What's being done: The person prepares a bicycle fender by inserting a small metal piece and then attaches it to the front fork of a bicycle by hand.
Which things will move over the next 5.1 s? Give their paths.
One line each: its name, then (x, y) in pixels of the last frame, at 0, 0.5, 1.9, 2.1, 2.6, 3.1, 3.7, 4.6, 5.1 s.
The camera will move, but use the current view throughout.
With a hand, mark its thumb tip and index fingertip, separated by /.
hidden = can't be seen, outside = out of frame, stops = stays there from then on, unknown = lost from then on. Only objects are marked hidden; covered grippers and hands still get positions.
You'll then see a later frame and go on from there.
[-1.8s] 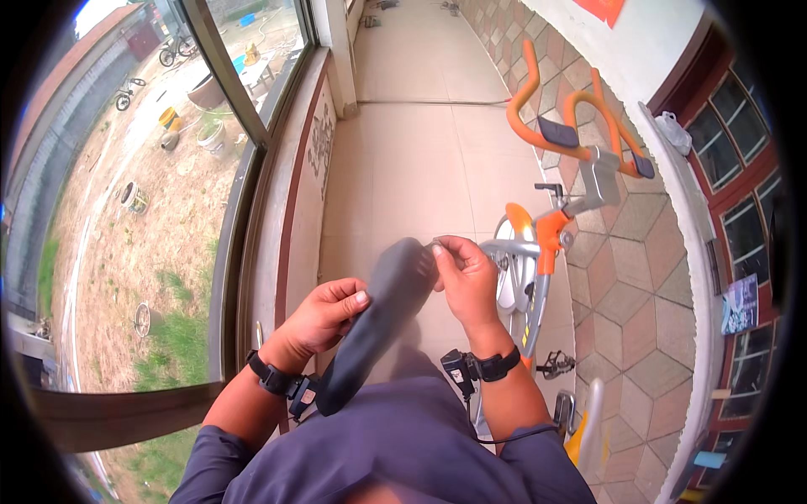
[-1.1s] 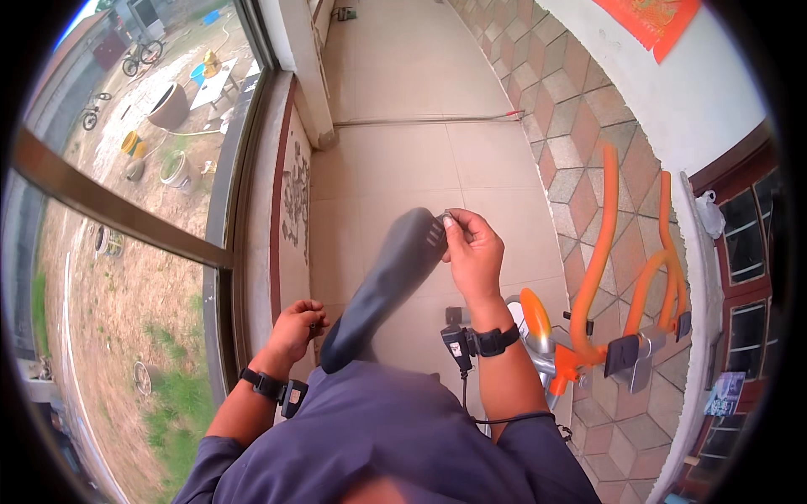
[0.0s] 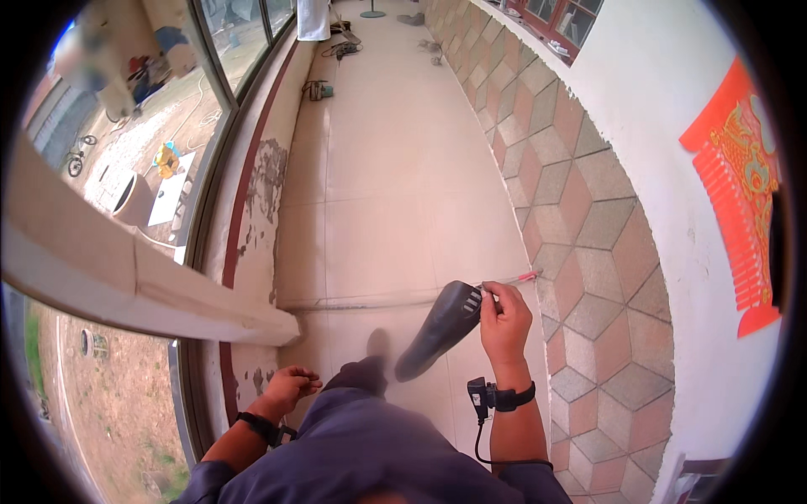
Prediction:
black bicycle fender with metal bracket: (440, 328) (487, 137) outside outside outside outside outside outside outside
left hand: (306, 376)/(310, 370) (361, 177)/(365, 175) (375, 32)/(374, 33) (379, 12)/(379, 13) outside outside outside outside outside
right hand: (490, 291)/(489, 284) (522, 118)/(521, 116) outside outside outside outside outside outside outside

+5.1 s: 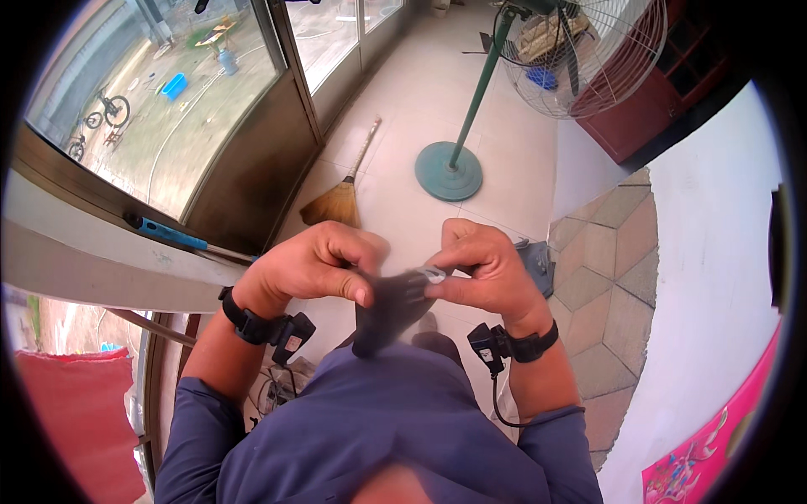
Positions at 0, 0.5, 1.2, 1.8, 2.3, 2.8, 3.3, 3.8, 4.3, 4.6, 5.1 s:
black bicycle fender with metal bracket: (390, 306) (414, 229) (441, 210) (431, 235) (442, 233) (452, 234) (412, 198) (402, 86) (410, 46) (409, 30) outside
metal-framed glass door: (325, 35) (325, 35) (325, 35) (325, 35) (325, 35) (325, 35) (325, 35) (325, 35) (325, 35) (325, 35) outside
left hand: (368, 305)/(364, 292) (407, 244)/(388, 234) (456, 267)/(448, 267) (455, 287)/(440, 279) (458, 285)/(443, 281) (471, 250)/(457, 265) (417, 187)/(415, 204) (370, 51)/(372, 62) outside outside outside
right hand: (429, 298)/(428, 273) (449, 257)/(459, 253) (462, 257)/(478, 252) (457, 281)/(467, 272) (461, 281)/(474, 270) (467, 258)/(478, 258) (426, 197)/(424, 198) (421, 78)/(429, 84) (430, 42)/(438, 47) (428, 26)/(433, 30) outside

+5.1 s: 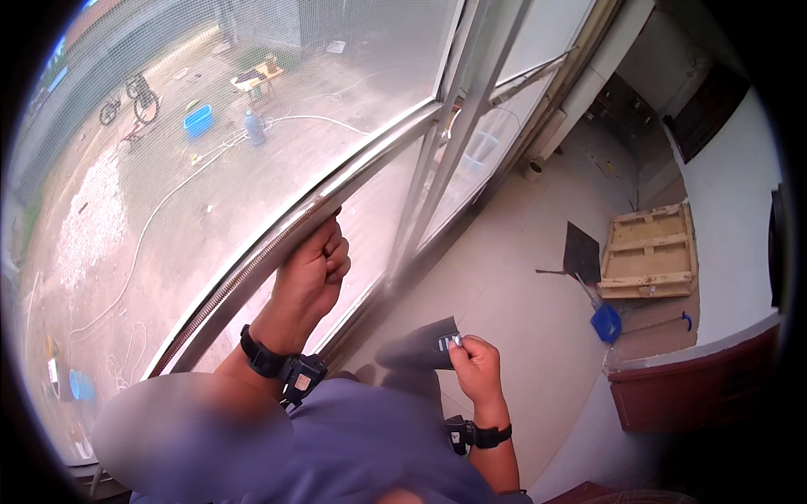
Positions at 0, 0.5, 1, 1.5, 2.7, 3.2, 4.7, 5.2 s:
black bicycle fender with metal bracket: (420, 349) (358, 251) (292, 185) (285, 140) (221, 111) (181, 120) (137, 124) (136, 123)
metal-framed glass door: (271, 233) (185, 175) (127, 180) (120, 205) hidden hidden hidden hidden
left hand: (331, 216)/(339, 208) (205, 178)/(211, 171) (156, 196)/(162, 192) (233, 181)/(230, 182) (204, 193)/(205, 196) (184, 192)/(184, 192) (140, 119)/(142, 116) (127, 130)/(127, 130)
right hand: (452, 346)/(460, 358) (380, 236)/(389, 241) (311, 168)/(320, 174) (301, 123)/(313, 124) (226, 103)/(231, 102) (184, 112)/(189, 113) (144, 118)/(142, 122) (142, 116)/(142, 116)

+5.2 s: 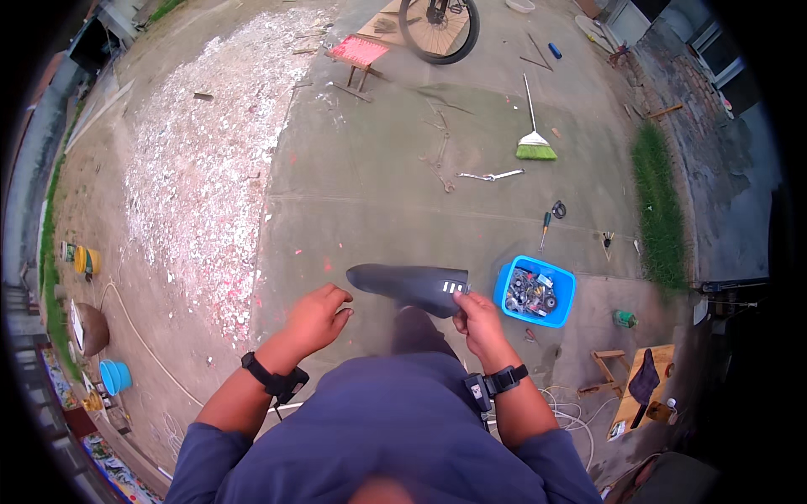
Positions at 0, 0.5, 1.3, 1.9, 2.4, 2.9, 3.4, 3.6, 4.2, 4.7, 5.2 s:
black bicycle fender with metal bracket: (411, 285) (373, 160) (321, 10) outside outside outside (376, 14) (377, 18) (386, 13) (381, 4) outside
rusty long-nose pliers: hidden hidden (384, 45) (384, 45) (384, 45) (384, 45) (384, 45) (384, 45) (388, 45) (374, 7) (363, 3)
left hand: (349, 314)/(347, 303) (373, 163)/(380, 143) (322, 6)/(326, 6) outside outside outside (348, 21)/(349, 20) (363, 30)/(365, 29) (377, 43)/(381, 41) (369, 5)/(372, 8) outside/(361, 1)
right hand: (455, 295)/(455, 306) (397, 170)/(404, 185) (341, 5)/(341, 6) outside outside outside (387, 11)/(388, 12) (387, 15)/(388, 15) (397, 10)/(398, 11) (395, 1)/(395, 3) outside

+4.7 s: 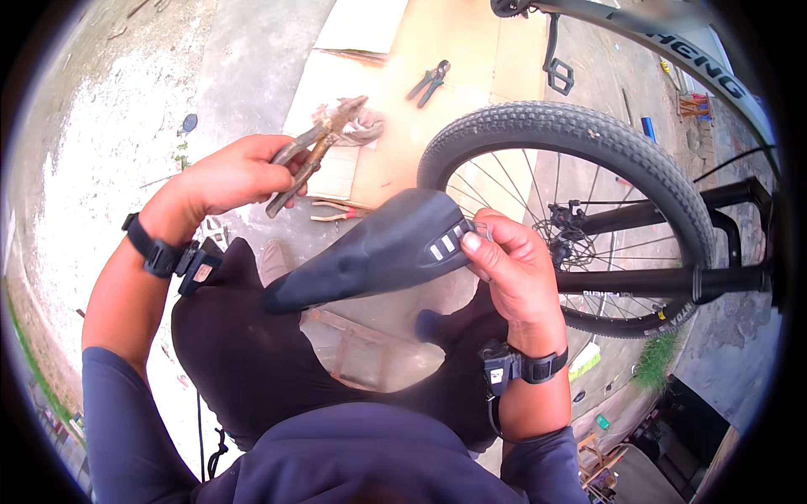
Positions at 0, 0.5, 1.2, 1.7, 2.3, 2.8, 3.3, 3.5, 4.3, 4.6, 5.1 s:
black bicycle fender with metal bracket: (376, 253) (437, 368) (424, 476) outside outside outside outside outside outside outside (449, 497)
rusty long-nose pliers: (315, 146) (316, 401) (339, 448) (334, 463) (285, 493) (295, 479) (294, 456) (290, 451) (295, 459) (310, 466) (347, 450)
left hand: (290, 183)/(309, 176) (274, 442)/(309, 421) (297, 483)/(337, 462) (306, 498)/(332, 481) outside outside/(303, 492) (293, 488)/(293, 472) (293, 483)/(291, 467) (295, 497)/(311, 471) outside/(331, 470) outside/(390, 439)
right hand: (465, 244)/(458, 244) (500, 395)/(496, 400) (469, 487)/(461, 500) outside outside outside outside/(371, 502) outside outside/(433, 488) (494, 502)/(461, 469) (544, 501)/(490, 480)

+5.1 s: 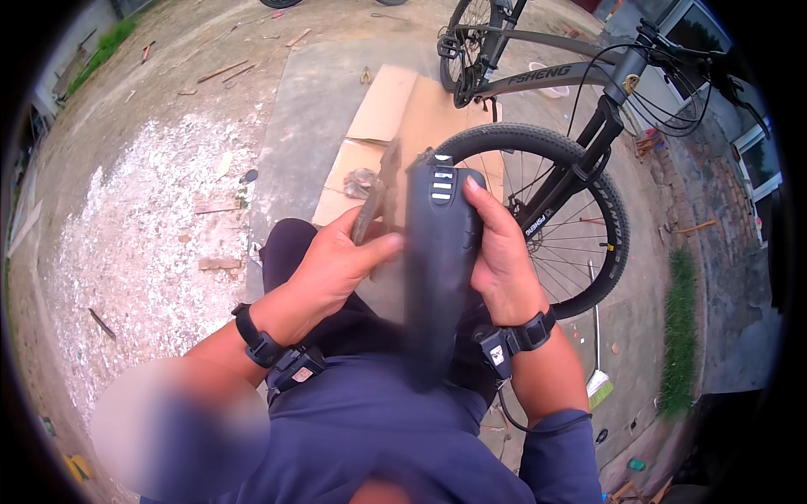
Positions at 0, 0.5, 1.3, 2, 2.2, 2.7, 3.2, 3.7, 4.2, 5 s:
black bicycle fender with metal bracket: (440, 265) (436, 270) (464, 262) (393, 244) (378, 238) (358, 229) (344, 241) (339, 238) (338, 236) (332, 196)
rusty long-nose pliers: (378, 198) (390, 185) (323, 163) (329, 216) (346, 206) (334, 204) (334, 204) (334, 204) (334, 204) hidden
small silver nut and washer: hidden hidden hidden hidden hidden (389, 226) (400, 250) hidden hidden (381, 180)
left hand: (401, 236)/(398, 213) (410, 222)/(409, 206) (311, 190)/(309, 169) (322, 224)/(320, 214) (343, 220)/(344, 205) (361, 209)/(365, 210) (350, 219)/(348, 219) (346, 219)/(339, 220) (343, 217)/(332, 218) (368, 175)/(370, 168)
right hand: (471, 181)/(440, 178) (484, 175)/(441, 172) (504, 179)/(479, 176) (409, 218)/(400, 222) (395, 215)/(385, 219) (404, 210)/(386, 214) (400, 246)/(397, 243) (403, 244)/(405, 245) (401, 244)/(402, 247) (394, 169)/(390, 172)

